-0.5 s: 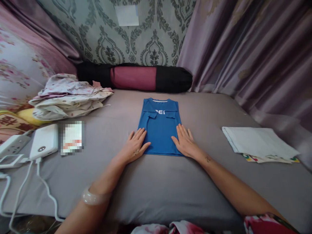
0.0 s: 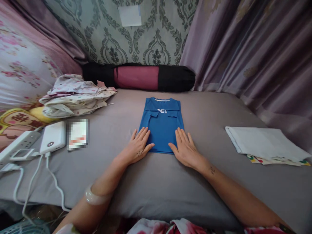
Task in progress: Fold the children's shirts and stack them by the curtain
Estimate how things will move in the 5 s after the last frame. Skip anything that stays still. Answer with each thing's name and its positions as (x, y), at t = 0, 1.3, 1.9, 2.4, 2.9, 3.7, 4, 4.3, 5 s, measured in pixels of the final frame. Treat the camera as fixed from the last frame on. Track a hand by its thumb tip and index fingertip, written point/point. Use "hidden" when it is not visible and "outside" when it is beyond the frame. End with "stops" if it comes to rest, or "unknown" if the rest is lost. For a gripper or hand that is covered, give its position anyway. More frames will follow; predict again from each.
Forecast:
left hand: (154, 146)/(152, 131) (158, 147)/(157, 148) (146, 148)/(153, 138) (142, 148)/(149, 145) (142, 135)/(142, 130) (141, 132)/(140, 133) (141, 132)/(139, 134) (141, 132)/(140, 133) (161, 146)/(163, 135)
right hand: (169, 144)/(175, 130) (166, 152)/(161, 143) (176, 143)/(169, 135) (186, 149)/(178, 148) (182, 139)/(179, 139) (184, 136)/(183, 133) (184, 135)/(182, 132) (183, 134)/(182, 132) (166, 148)/(162, 137)

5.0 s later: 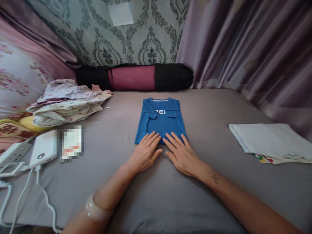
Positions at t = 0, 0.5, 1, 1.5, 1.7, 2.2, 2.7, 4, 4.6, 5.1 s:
left hand: (162, 151)/(163, 138) (161, 152)/(162, 138) (155, 144)/(156, 133) (155, 142)/(154, 131) (151, 139)/(147, 129) (150, 138)/(146, 128) (151, 139)/(146, 130) (149, 143)/(150, 136) (149, 136)/(149, 137) (137, 139)/(147, 134)
right hand: (167, 153)/(162, 140) (163, 155)/(160, 141) (167, 151)/(163, 139) (169, 147)/(165, 135) (172, 142)/(175, 130) (175, 132)/(177, 122) (171, 130)/(176, 121) (175, 145)/(172, 133) (183, 142)/(175, 134) (190, 139)/(176, 134)

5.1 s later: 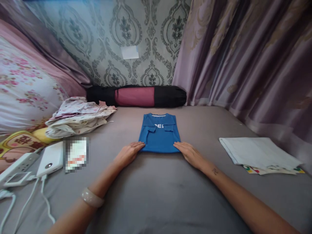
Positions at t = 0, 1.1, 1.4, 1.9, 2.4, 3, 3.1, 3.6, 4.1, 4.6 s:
left hand: (137, 150)/(146, 145) (141, 132)/(142, 134) (143, 125)/(144, 125) (145, 121)/(145, 121) (145, 122)/(144, 124) (143, 120)/(142, 125) (142, 123)/(140, 126) (144, 136)/(141, 132) (157, 135)/(154, 129) (159, 137)/(155, 130)
right hand: (185, 150)/(172, 146) (180, 131)/(178, 131) (177, 124)/(177, 125) (175, 120)/(176, 121) (176, 121)/(178, 123) (178, 121)/(179, 124) (178, 123)/(180, 126) (178, 131)/(179, 131) (162, 133)/(163, 127) (161, 136)/(162, 129)

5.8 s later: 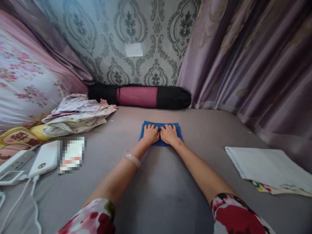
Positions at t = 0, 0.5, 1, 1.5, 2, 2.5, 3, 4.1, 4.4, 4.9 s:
left hand: (159, 132)/(158, 129) (159, 130)/(158, 124) (157, 128)/(154, 122) (157, 129)/(154, 124) (154, 129)/(150, 124) (143, 133)/(142, 128) (142, 133)/(140, 129) (140, 132)/(140, 129) (138, 132)/(139, 128) (137, 132)/(138, 128)
right hand: (161, 131)/(161, 129) (160, 131)/(159, 125) (162, 129)/(164, 122) (163, 129)/(164, 124) (170, 130)/(172, 124) (171, 130)/(174, 125) (168, 129)/(171, 123) (157, 130)/(161, 125) (146, 128)/(150, 122) (143, 130)/(147, 124)

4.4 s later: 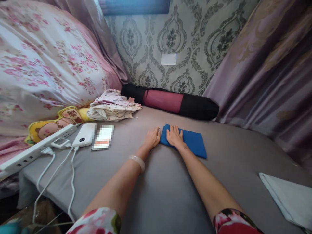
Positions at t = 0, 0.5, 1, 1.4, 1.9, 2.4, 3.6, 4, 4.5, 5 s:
left hand: (160, 132)/(160, 129) (159, 133)/(159, 129) (156, 134)/(159, 128) (156, 133)/(158, 128) (158, 130)/(159, 128) (167, 139)/(168, 133) (168, 140)/(168, 136) (172, 128)/(171, 128) (170, 129)/(170, 129) (170, 128)/(171, 127)
right hand: (168, 131)/(171, 126) (165, 132)/(168, 127) (162, 129)/(164, 126) (161, 130)/(164, 126) (161, 131)/(162, 127) (169, 131)/(171, 127) (191, 137)/(194, 133) (193, 134)/(194, 135) (192, 137)/(195, 139) (194, 137)/(194, 136)

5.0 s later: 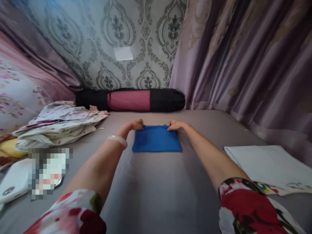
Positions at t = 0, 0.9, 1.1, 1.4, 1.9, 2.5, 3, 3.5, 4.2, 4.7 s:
left hand: (142, 129)/(144, 127) (133, 128)/(140, 126) (131, 142)/(141, 140) (130, 152)/(145, 146) (143, 148)/(144, 149) (157, 146)/(154, 136) (157, 150)/(155, 136) (155, 137)/(155, 131) (155, 136)/(154, 130) (152, 132)/(146, 125)
right hand: (168, 131)/(168, 130) (177, 131)/(169, 128) (177, 142)/(169, 140) (177, 149)/(164, 144) (173, 152)/(164, 154) (158, 143)/(158, 134) (157, 140)/(157, 134) (156, 138)/(156, 131) (158, 136)/(159, 129) (162, 133)/(167, 126)

